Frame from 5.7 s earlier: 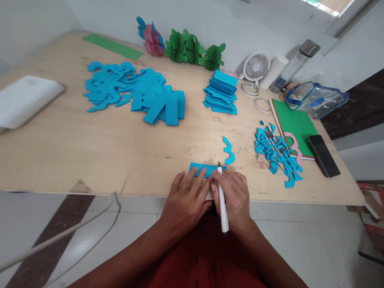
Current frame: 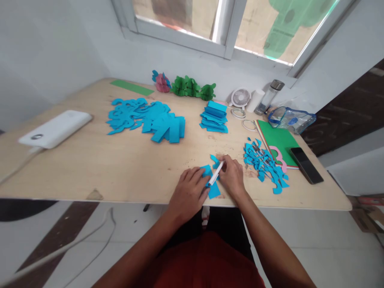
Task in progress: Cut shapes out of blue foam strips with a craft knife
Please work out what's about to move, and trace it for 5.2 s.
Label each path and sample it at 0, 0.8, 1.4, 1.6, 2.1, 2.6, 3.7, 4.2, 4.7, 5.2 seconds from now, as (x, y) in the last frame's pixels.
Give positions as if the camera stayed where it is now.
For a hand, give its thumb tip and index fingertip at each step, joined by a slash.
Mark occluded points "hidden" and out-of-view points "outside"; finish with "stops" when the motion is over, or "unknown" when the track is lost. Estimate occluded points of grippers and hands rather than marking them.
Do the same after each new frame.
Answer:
white pen: (216, 174) (215, 174) (215, 175) (215, 175) (224, 174) (213, 187) (212, 169) (211, 173) (210, 168) (216, 164)
blue 3-shaped foam template: (215, 163) (216, 164) (215, 165) (214, 166) (219, 165) (211, 179) (210, 183) stops
left hand: (207, 188)/(211, 178) (207, 188)/(212, 178) (207, 188)/(212, 178) (206, 187)/(212, 177) (207, 187)/(211, 179) (205, 186)/(208, 181) (207, 194)/(211, 183) stops
right hand: (222, 168)/(218, 162) (221, 171)/(218, 163) (221, 170)/(218, 164) (222, 171)/(218, 164) (224, 171)/(223, 163) (218, 180)/(215, 173) (226, 169)/(222, 171) (227, 172)/(227, 175) (226, 166)/(224, 169) (225, 168)/(229, 170)

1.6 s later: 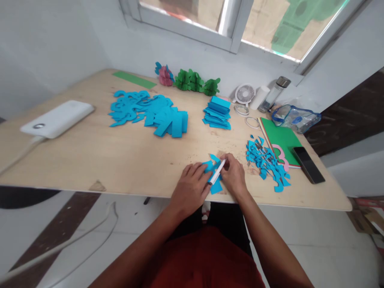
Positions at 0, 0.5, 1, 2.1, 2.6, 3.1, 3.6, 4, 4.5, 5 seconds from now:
white pen: (217, 171) (227, 171) (215, 183) (214, 166) (213, 170) (212, 164) (218, 160) (216, 169) (215, 174) (217, 186)
blue 3-shaped foam template: (216, 162) (221, 162) (213, 175) (212, 179) stops
left hand: (208, 183)/(214, 174) (209, 183)/(213, 175) (207, 182)/(210, 177) (209, 190)/(213, 179) (208, 191)/(210, 179) (207, 192)/(211, 179) (208, 190)/(211, 180) (205, 187)/(206, 169) (206, 188)/(207, 168) (208, 195)/(208, 169)
right hand: (224, 168)/(220, 161) (227, 168)/(226, 159) (220, 176)/(217, 170) (228, 166)/(224, 168) (229, 169)/(228, 172) (228, 163)/(225, 165) (228, 165)/(231, 166) (230, 170)/(231, 173) (230, 173)/(229, 174) (234, 183)/(233, 186)

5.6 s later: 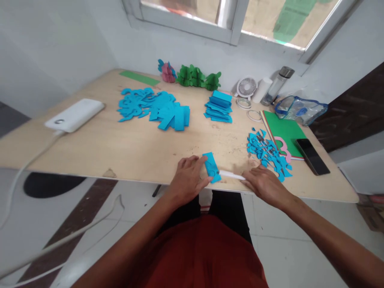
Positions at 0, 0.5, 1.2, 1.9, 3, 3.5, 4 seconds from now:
white pen: (232, 175) (226, 155) (242, 158) (222, 177) stops
right hand: (241, 179)/(246, 184) (227, 165)/(223, 164) (233, 160)/(228, 159) (215, 177)/(210, 172) stops

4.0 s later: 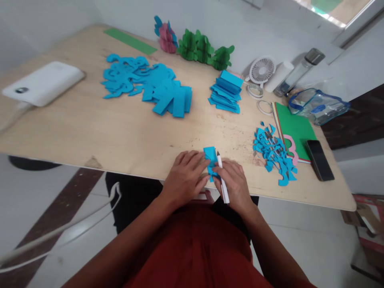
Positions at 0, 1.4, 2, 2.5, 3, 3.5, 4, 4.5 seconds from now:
left hand: (207, 174)/(210, 164) (206, 174)/(212, 162) (206, 174)/(212, 161) (200, 168)/(209, 156) (204, 169)/(209, 160) (205, 172)/(208, 163) (206, 175)/(210, 161) (205, 176)/(210, 161)

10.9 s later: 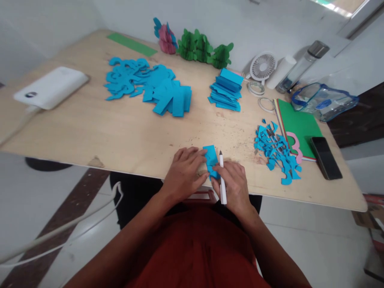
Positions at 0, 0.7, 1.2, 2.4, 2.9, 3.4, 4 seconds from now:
white pen: (223, 178) (228, 175) (230, 154) (228, 150) (226, 145) (225, 146) (229, 150)
right hand: (215, 177)/(211, 172) (219, 172)/(213, 164) (214, 148)/(210, 147) (210, 146)/(208, 146) (209, 144)/(210, 147) (208, 145)/(209, 148) (213, 148)/(213, 151)

